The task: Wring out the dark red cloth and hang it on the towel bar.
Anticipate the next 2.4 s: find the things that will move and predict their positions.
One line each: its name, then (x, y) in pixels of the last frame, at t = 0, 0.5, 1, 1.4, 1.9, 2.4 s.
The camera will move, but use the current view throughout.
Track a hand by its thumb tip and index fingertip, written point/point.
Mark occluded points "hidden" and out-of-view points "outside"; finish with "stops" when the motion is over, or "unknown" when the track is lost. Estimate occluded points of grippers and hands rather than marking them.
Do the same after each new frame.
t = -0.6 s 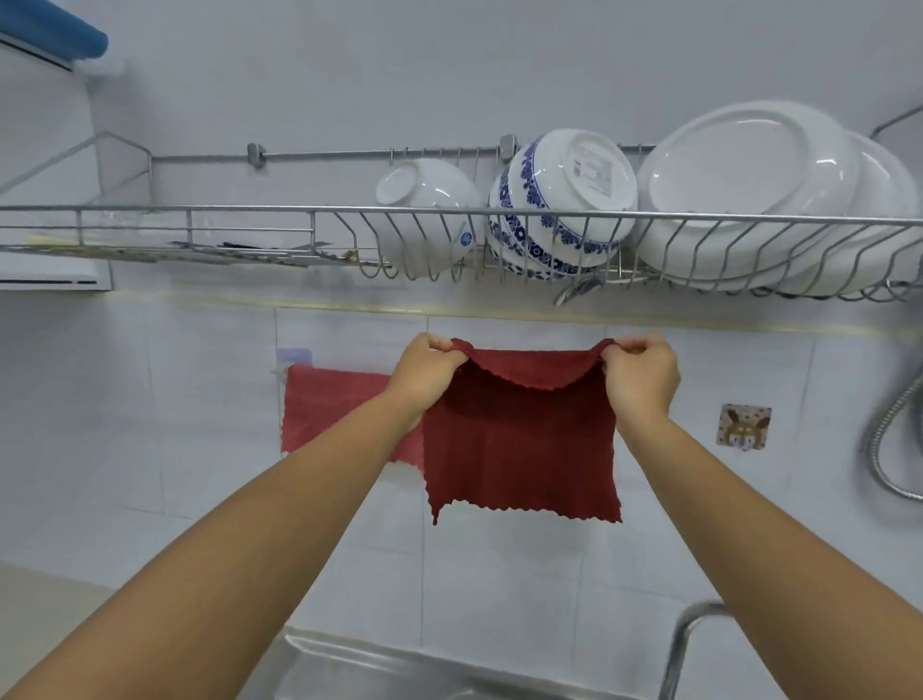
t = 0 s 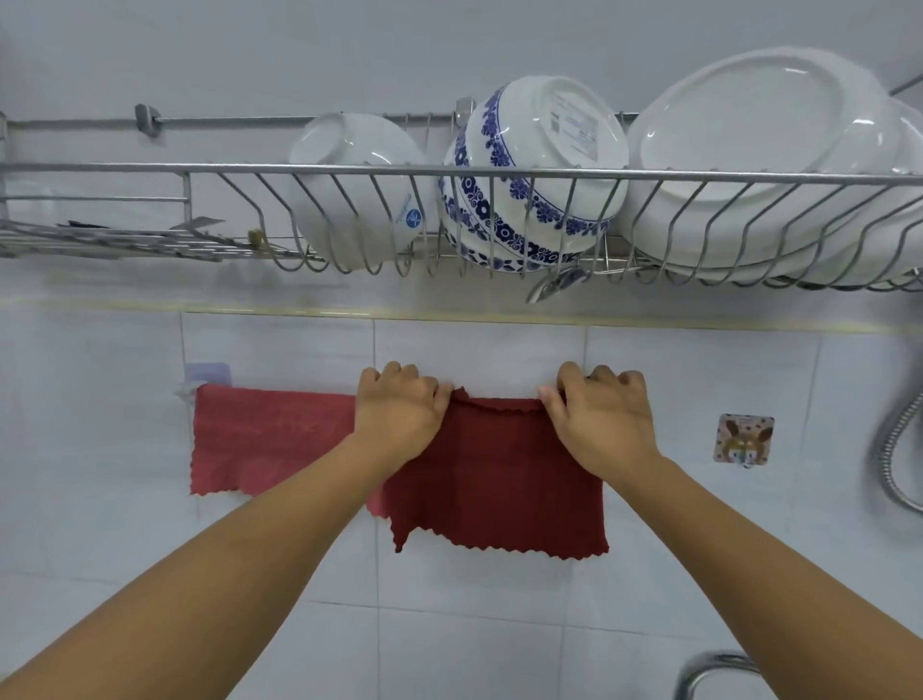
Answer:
dark red cloth: (500, 476) (490, 471) (495, 465) (488, 449) (491, 460) (495, 457)
left hand: (444, 379)/(424, 394) (424, 384)/(413, 387) (389, 392)/(368, 415) (365, 388)/(366, 403) (372, 388)/(365, 399) (419, 417)/(415, 382)
right hand: (547, 386)/(566, 394) (550, 391)/(567, 408) (611, 399)/(604, 394) (614, 378)/(613, 360) (615, 396)/(605, 394) (589, 418)/(584, 417)

